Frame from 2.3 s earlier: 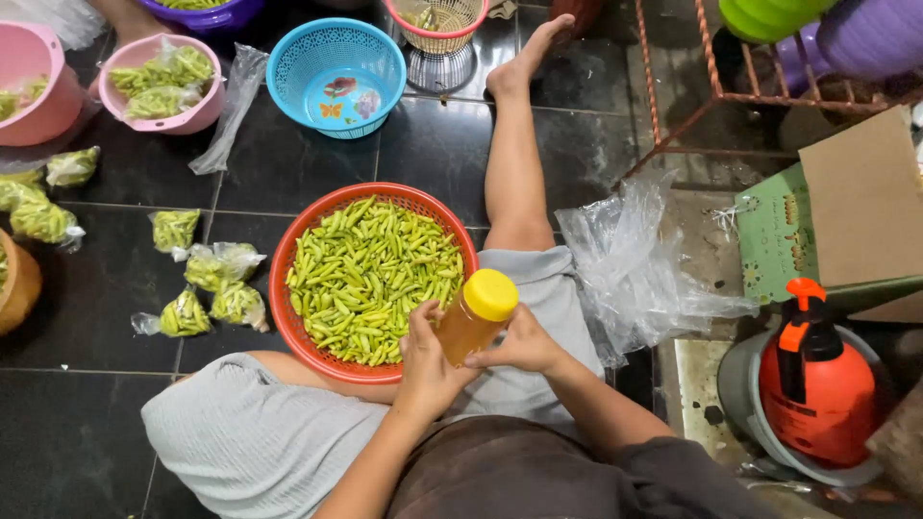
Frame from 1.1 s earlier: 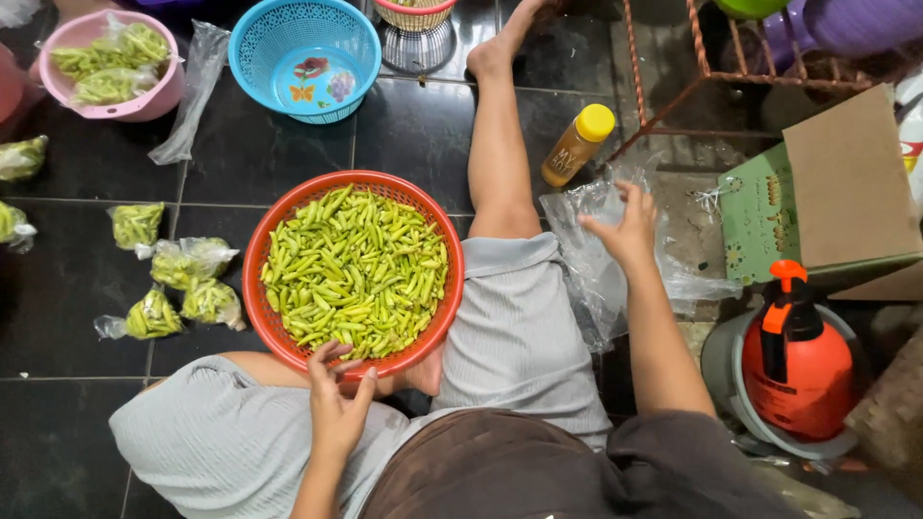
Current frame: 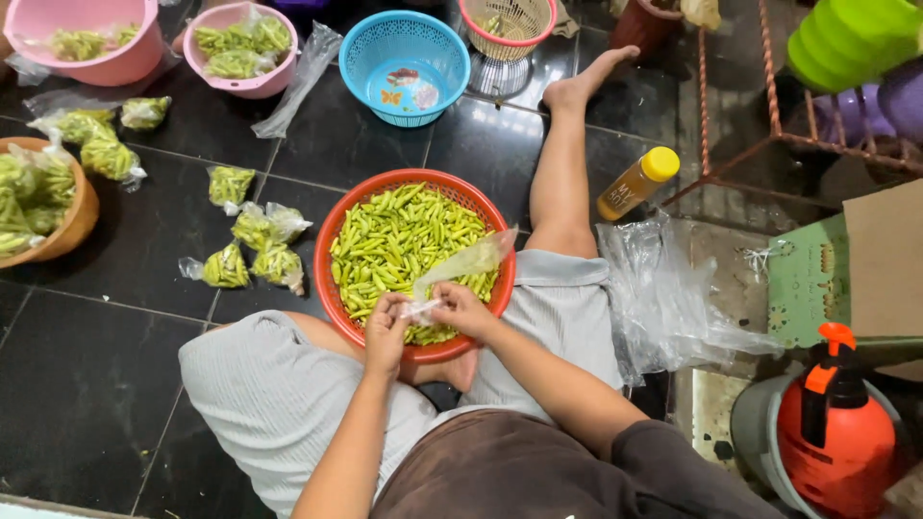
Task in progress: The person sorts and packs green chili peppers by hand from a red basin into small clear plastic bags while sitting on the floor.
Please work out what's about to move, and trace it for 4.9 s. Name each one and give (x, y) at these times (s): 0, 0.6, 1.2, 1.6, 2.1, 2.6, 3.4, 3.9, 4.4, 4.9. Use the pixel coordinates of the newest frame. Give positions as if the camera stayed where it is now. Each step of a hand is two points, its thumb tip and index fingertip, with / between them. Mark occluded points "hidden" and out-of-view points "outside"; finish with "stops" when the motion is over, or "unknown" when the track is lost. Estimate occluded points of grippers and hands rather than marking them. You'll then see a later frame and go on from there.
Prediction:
small clear plastic bag: (459, 270) (440, 270) (429, 284) (440, 298) (432, 298) (428, 296) (430, 288) (427, 285) (426, 285) (424, 292)
left hand: (414, 314)/(408, 300) (430, 312)/(426, 318) (427, 312)/(423, 310) (447, 318)/(441, 315) (433, 315)/(442, 311) (432, 327)/(433, 323) (435, 308)/(429, 298) stops
right hand: (428, 315)/(435, 304) (440, 301)/(440, 292) (437, 304)/(439, 280) (443, 286)/(449, 271) (436, 307)/(436, 298) (456, 253)/(453, 237) (464, 250)/(460, 234) (453, 268)/(451, 246) (437, 289)/(428, 273) (430, 288)/(410, 274)

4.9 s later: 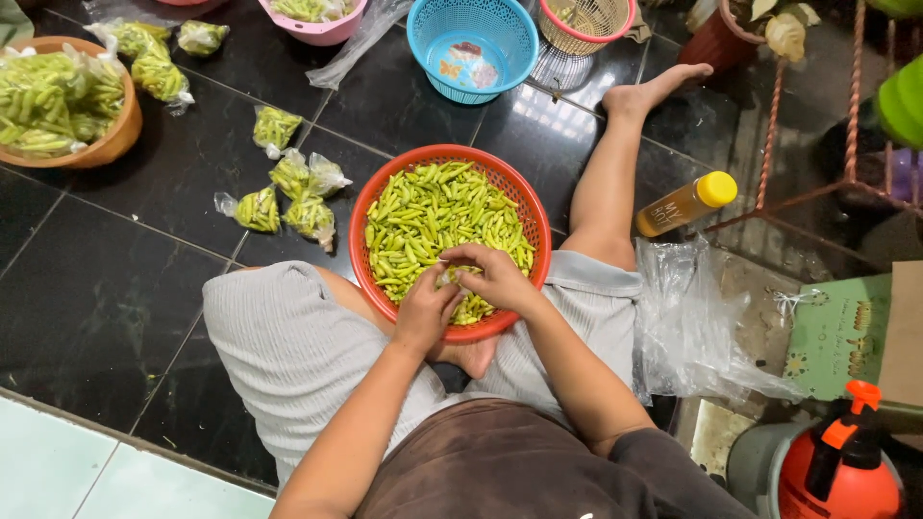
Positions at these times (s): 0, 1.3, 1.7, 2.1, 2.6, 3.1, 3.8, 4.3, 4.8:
right hand: (463, 275)/(445, 257) (491, 287)/(500, 244) (491, 276)/(490, 252) (501, 258)/(501, 238) (464, 273)/(460, 254) (469, 276)/(460, 263) (465, 278)/(460, 245) (466, 266)/(470, 254) (467, 274)/(465, 263)

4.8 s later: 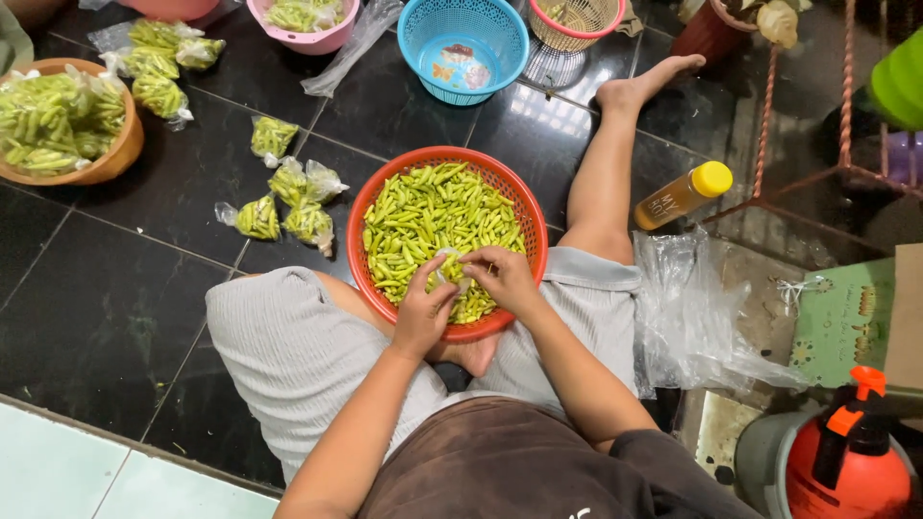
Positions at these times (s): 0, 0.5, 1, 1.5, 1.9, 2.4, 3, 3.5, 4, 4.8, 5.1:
small clear plastic bag: (450, 271) (458, 276) (450, 273) (436, 262) (436, 265) (435, 259) (440, 261) stops
left hand: (459, 293)/(459, 292) (462, 298)/(462, 295) (451, 290)/(449, 283) (442, 283)/(444, 275) (445, 284)/(444, 278) (440, 279)/(439, 274) (448, 281)/(447, 278) (449, 284)/(451, 279) (447, 284)/(448, 280) (437, 289)/(436, 281) (438, 287)/(438, 279)
right hand: (464, 271)/(461, 260) (468, 274)/(464, 264) (478, 248)/(478, 242) (475, 277)/(490, 236) (475, 272)/(481, 243) (485, 264)/(483, 252) (462, 246)/(461, 237) (451, 269)/(435, 247) (452, 251)/(448, 238) (461, 242)/(471, 202) (462, 253)/(463, 219)

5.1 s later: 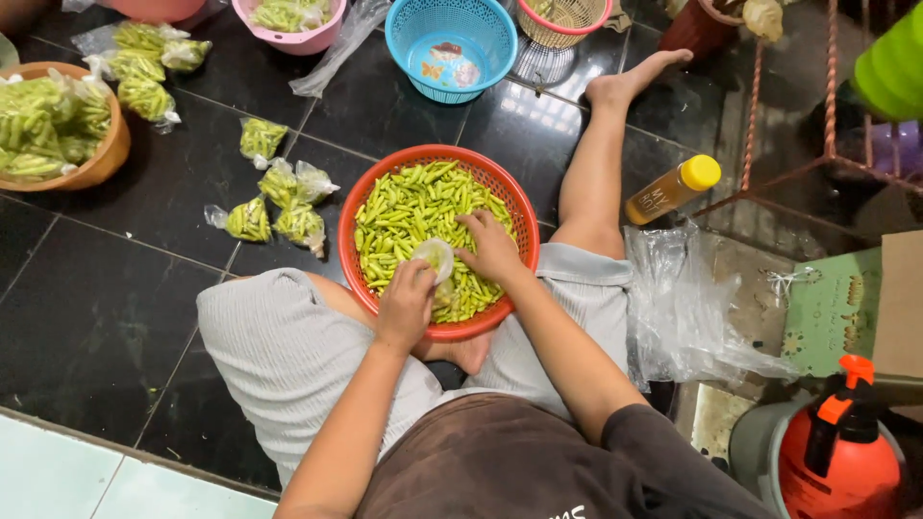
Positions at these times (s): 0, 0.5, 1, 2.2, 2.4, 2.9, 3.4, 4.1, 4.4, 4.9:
right hand: (457, 252)/(457, 219) (478, 247)/(475, 231) (471, 258)/(463, 243) (458, 263)/(457, 243) (476, 267)/(481, 234) (470, 269)/(469, 249) (486, 248)/(483, 234) (455, 272)/(435, 242) (441, 272)/(443, 259) (464, 280)/(452, 248)

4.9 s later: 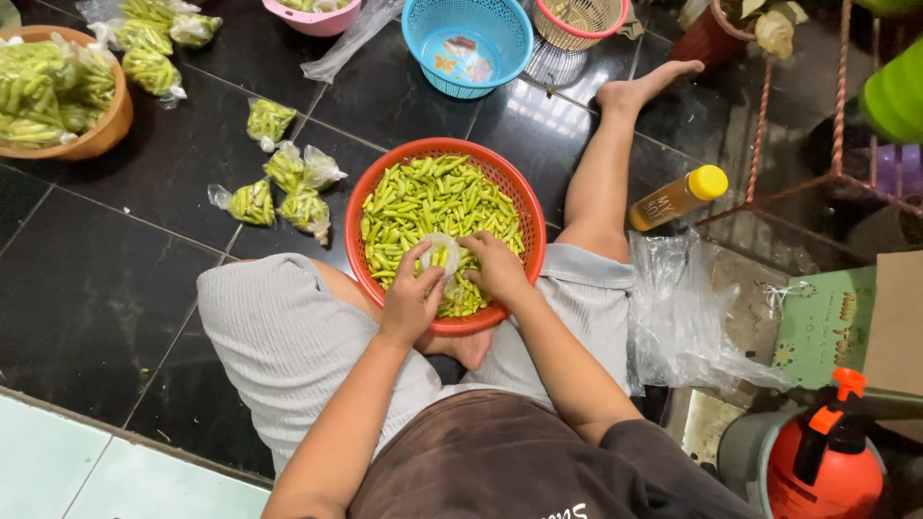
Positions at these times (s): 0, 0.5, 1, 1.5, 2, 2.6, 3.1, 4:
right hand: (467, 276)/(457, 243) (460, 272)/(459, 254) (481, 254)/(482, 240) (457, 267)/(451, 254) (443, 268)/(437, 249) (453, 254)/(453, 237) (472, 248)/(473, 233) (479, 229)/(481, 213)

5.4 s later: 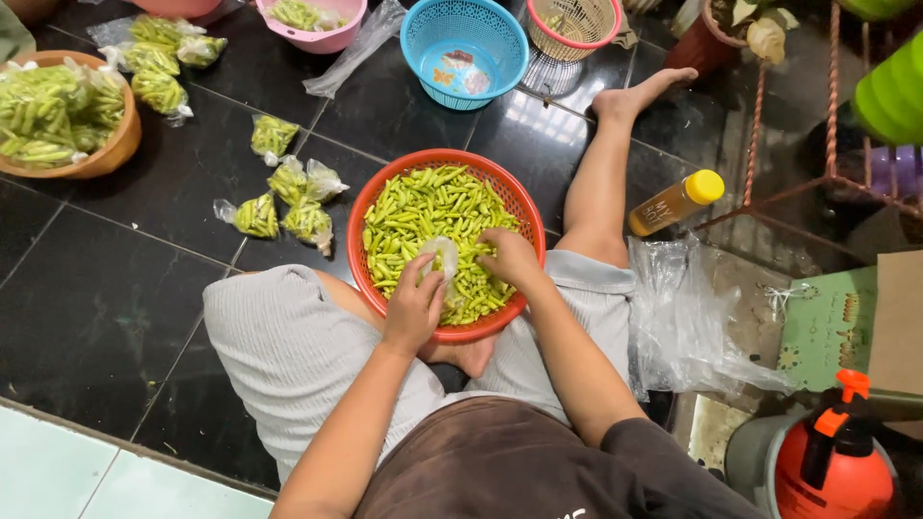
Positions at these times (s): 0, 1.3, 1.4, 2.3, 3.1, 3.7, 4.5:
right hand: (481, 261)/(481, 244) (462, 273)/(450, 256) (462, 278)/(451, 264) (467, 286)/(465, 261) (466, 272)/(462, 248) (450, 275)/(429, 249) (457, 276)/(454, 241)

